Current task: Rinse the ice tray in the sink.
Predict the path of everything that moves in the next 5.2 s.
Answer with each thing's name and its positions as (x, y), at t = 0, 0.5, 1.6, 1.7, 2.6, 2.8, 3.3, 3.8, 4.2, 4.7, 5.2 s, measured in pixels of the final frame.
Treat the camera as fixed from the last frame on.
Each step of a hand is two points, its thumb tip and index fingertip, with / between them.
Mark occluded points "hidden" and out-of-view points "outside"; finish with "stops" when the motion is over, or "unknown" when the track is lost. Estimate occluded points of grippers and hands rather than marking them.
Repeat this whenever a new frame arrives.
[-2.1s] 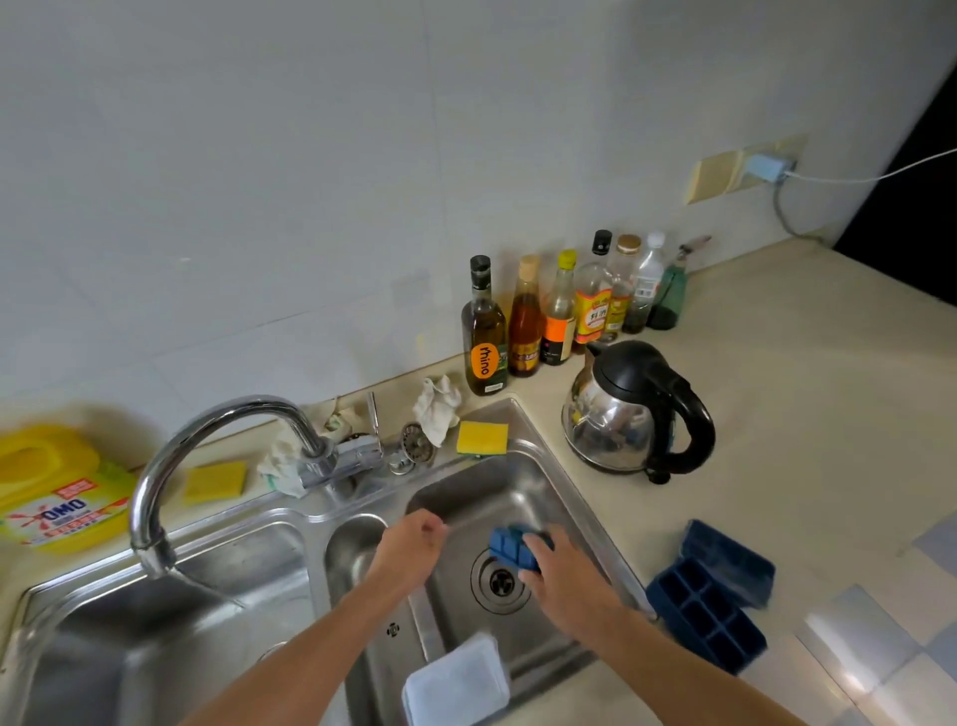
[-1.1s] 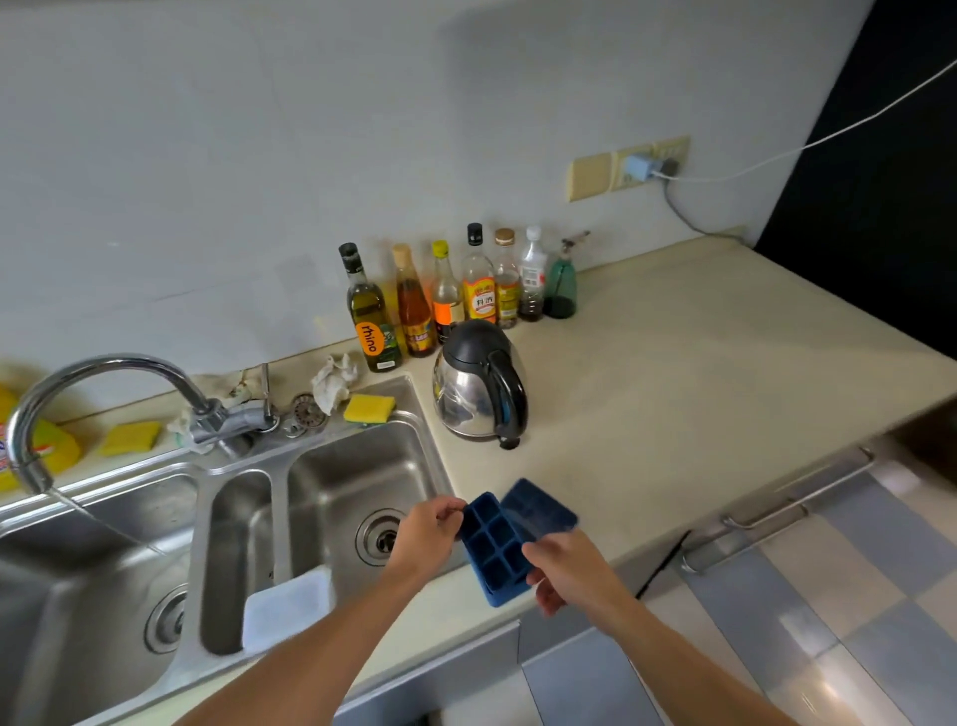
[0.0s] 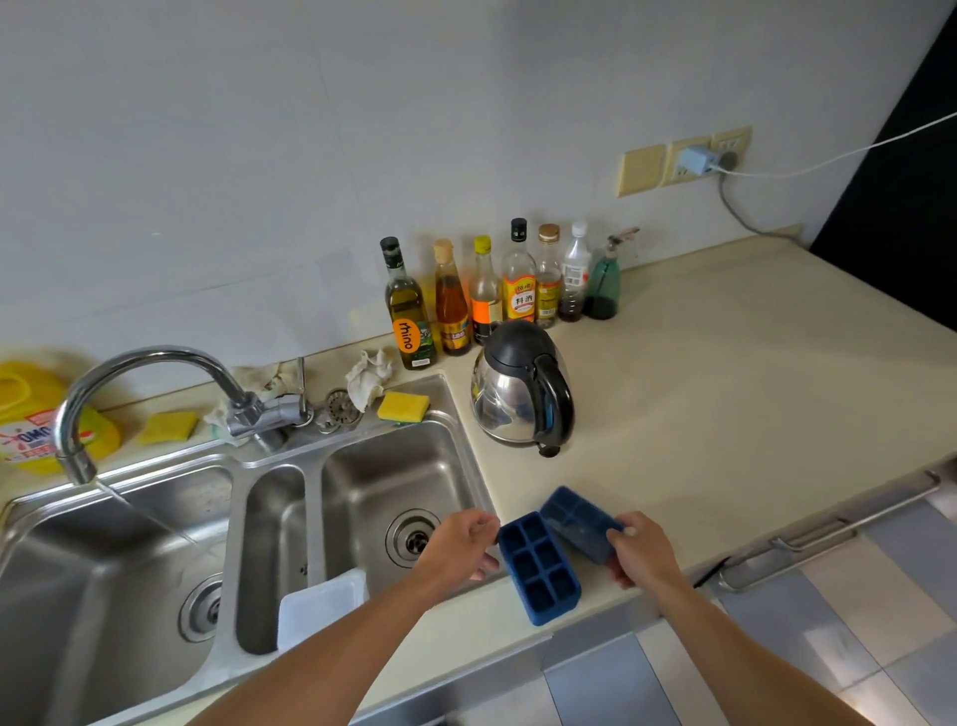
blue ice cube tray: (582, 524) (510, 464) (154, 537) (142, 534) (154, 519) (170, 521) (170, 515) (174, 510) (157, 511) (164, 510) (171, 503)
clear plastic ice tray lid: (583, 521) (502, 456) (101, 537) (84, 532) (146, 492) (145, 499) (229, 609) (174, 592) stops
left hand: (493, 523)/(501, 529) (427, 463)/(444, 484) (112, 499)/(163, 525) (106, 492)/(150, 521) (127, 473)/(142, 510) (144, 489)/(147, 509) (141, 473)/(152, 506) (135, 479)/(152, 501) (100, 479)/(146, 486) (93, 495)/(138, 495) (129, 522)/(148, 508)
right hand: (617, 538)/(610, 531) (530, 481)/(527, 473) (69, 561)/(129, 530) (64, 551)/(112, 527) (193, 510)/(234, 506) (207, 532)/(236, 521) (329, 636)/(329, 561) (315, 587)/(310, 523) (131, 520)/(162, 507) (157, 503)/(157, 509) (147, 480)/(156, 479)

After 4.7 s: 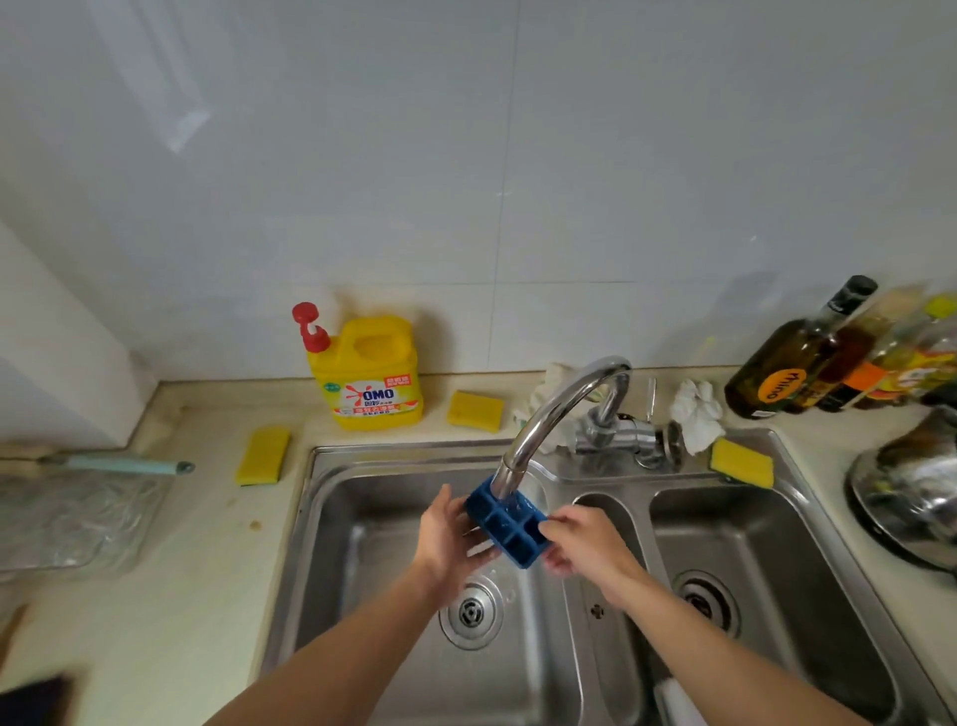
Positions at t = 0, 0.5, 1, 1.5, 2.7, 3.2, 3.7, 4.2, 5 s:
blue ice cube tray: (508, 522) (519, 517) (486, 510) (481, 515) (526, 502) (530, 487) (531, 487) (492, 496) (474, 523)
left hand: (456, 491)/(494, 502) (491, 533)/(506, 520) (451, 512)/(460, 494) (458, 532)/(475, 517) (480, 516)/(490, 520) (477, 480)/(502, 495) (481, 472)/(493, 494) (458, 472)/(452, 487) (443, 493)/(429, 517)
right hand: (544, 529)/(539, 534) (543, 502)/(543, 499) (513, 524)/(506, 519) (505, 505)/(509, 510) (548, 495)/(551, 490) (562, 483)/(553, 494) (564, 489)/(553, 500) (517, 513)/(507, 519) (498, 527)/(489, 539)

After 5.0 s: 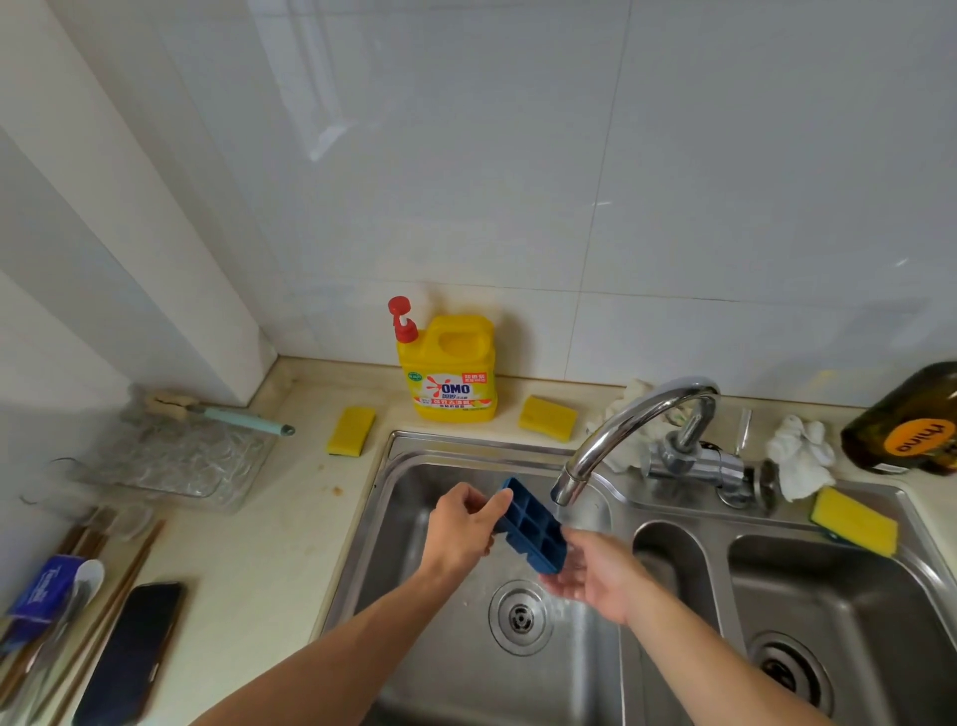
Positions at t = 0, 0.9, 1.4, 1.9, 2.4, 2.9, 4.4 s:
blue ice cube tray: (531, 525) (582, 540) (553, 543) (543, 525) (587, 512) (566, 512) (565, 545)
left hand: (503, 490)/(487, 511) (546, 525)/(561, 542) (520, 502)/(526, 526) (501, 505)/(510, 501) (554, 497)/(555, 494) (537, 513)/(549, 508) (554, 504)/(572, 524)
right hand: (554, 535)/(545, 545) (617, 540)/(623, 528) (589, 557)/(584, 554) (579, 544)/(571, 531) (623, 527)/(619, 508) (600, 505)/(600, 494) (729, 483)/(733, 471)

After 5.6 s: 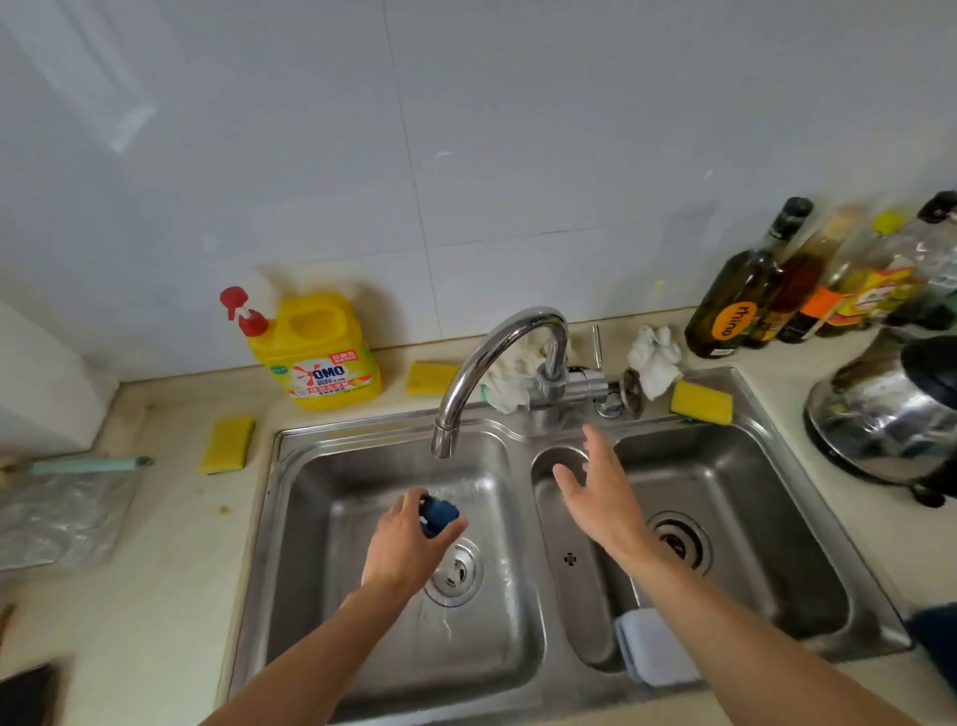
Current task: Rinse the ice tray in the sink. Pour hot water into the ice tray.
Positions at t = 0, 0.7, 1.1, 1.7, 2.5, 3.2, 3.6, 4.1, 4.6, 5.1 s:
blue ice cube tray: (435, 516) (554, 523) (705, 565) (763, 523) (702, 553) (679, 546) (696, 540) (688, 547) stops
blue ice cube tray: (944, 638) (944, 638) (911, 621) outside outside stops
stack of blue ice cube trays: (927, 644) (927, 644) (912, 632) outside outside stops
steel kettle with black lid and handle: (888, 416) (888, 416) (888, 416) (888, 416) (888, 416) (888, 416) (888, 416) (888, 416) (870, 421) (885, 525)
left hand: (464, 520)/(430, 500) (586, 544)/(558, 498) (749, 601)/(711, 537) (809, 551)/(768, 497) (728, 514)/(716, 528) (690, 520)/(687, 514) (697, 513)/(691, 513) (786, 506)/(801, 520) (796, 514)/(812, 525) (839, 535)/(854, 538)
right hand: (555, 465)/(585, 423) (755, 543)/(778, 492) (924, 622)/outside outside (835, 549)/(843, 518) (814, 557)/(841, 517) (822, 555)/(838, 511) outside outside outside

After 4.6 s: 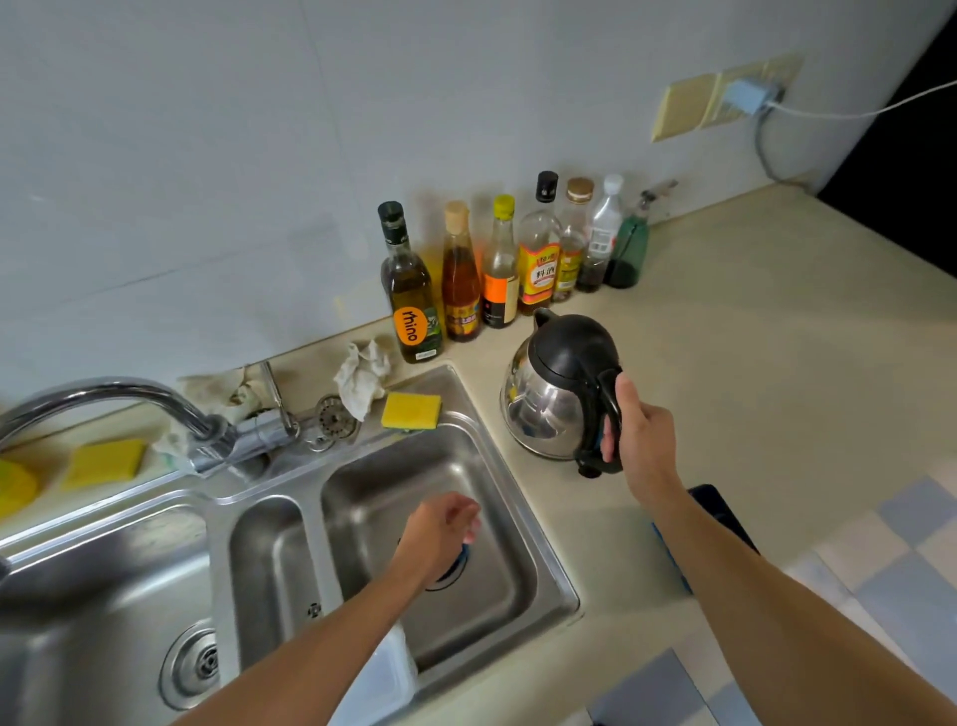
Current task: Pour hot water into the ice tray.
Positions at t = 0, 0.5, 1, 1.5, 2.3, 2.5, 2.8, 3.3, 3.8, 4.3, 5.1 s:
steel kettle with black lid and handle: (561, 389) (573, 502) (554, 594) (515, 601) (498, 599) (496, 602) (497, 604) (503, 607) (509, 612) (523, 614) (538, 614)
left hand: (469, 510)/(478, 519) (485, 526)/(498, 525) (471, 615)/(505, 605) (435, 629)/(470, 642) (417, 625)/(454, 637) (414, 627)/(455, 644) (415, 628)/(456, 648) (420, 634)/(460, 644) (427, 637)/(463, 640) (441, 635)/(476, 638) (453, 628)/(478, 625)
right hand: (620, 377)/(603, 432) (652, 497)/(648, 561) (637, 592)/(645, 667) (559, 592)/(580, 674) (515, 563)/(550, 642) (513, 559)/(548, 640) (513, 559)/(549, 640) (520, 561)/(558, 638) (529, 565)/(570, 655) (545, 563)/(582, 651) (564, 561)/(598, 643)

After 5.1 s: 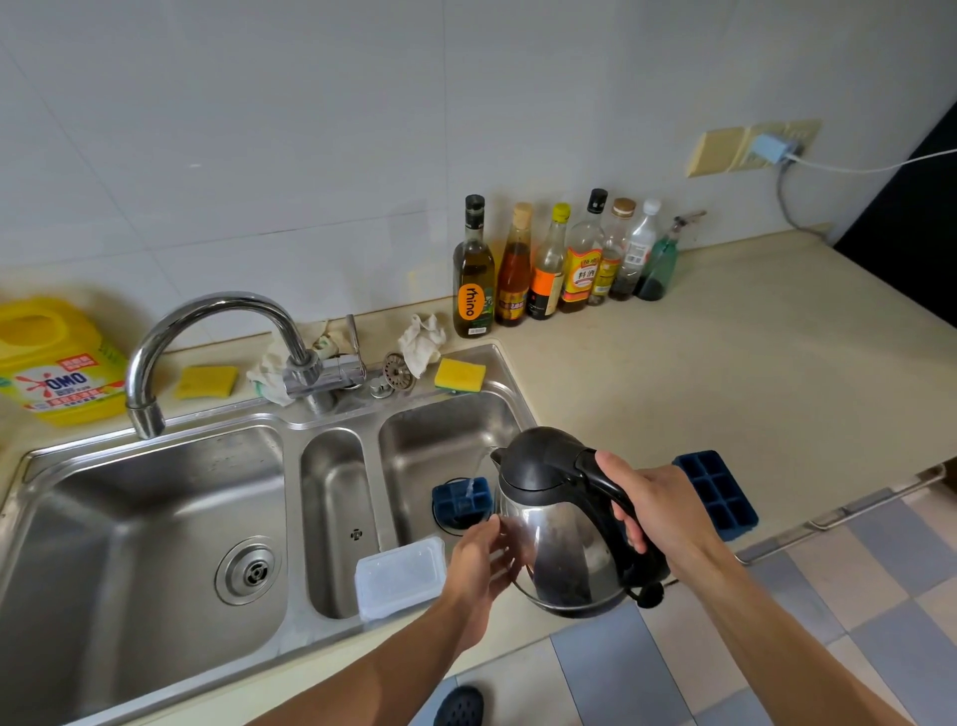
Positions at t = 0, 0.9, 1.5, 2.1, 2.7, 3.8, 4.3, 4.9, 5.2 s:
clear plastic ice tray lid: (401, 578) (401, 578) (401, 578) (401, 578) (401, 578) (401, 578) (413, 585) (425, 532) (456, 497)
steel kettle with black lid and handle: (564, 519) (573, 521) (568, 507) (564, 475) (589, 380) (598, 353) stops
left hand: (493, 524)/(512, 529) (503, 521)/(524, 529) (499, 510)/(518, 515) (503, 463)/(514, 475) (556, 365)/(568, 354) (348, 509)/(353, 517) (371, 587)/(356, 609) (386, 527)/(378, 559) (421, 491)/(423, 501)
right hand: (596, 454)/(617, 516) (610, 455)/(628, 517) (605, 441)/(621, 503) (621, 425)/(625, 483) (646, 347)/(642, 392) (443, 514)/(464, 523) (432, 568)/(449, 574) (457, 509)/(471, 520) (490, 481)/(490, 491)

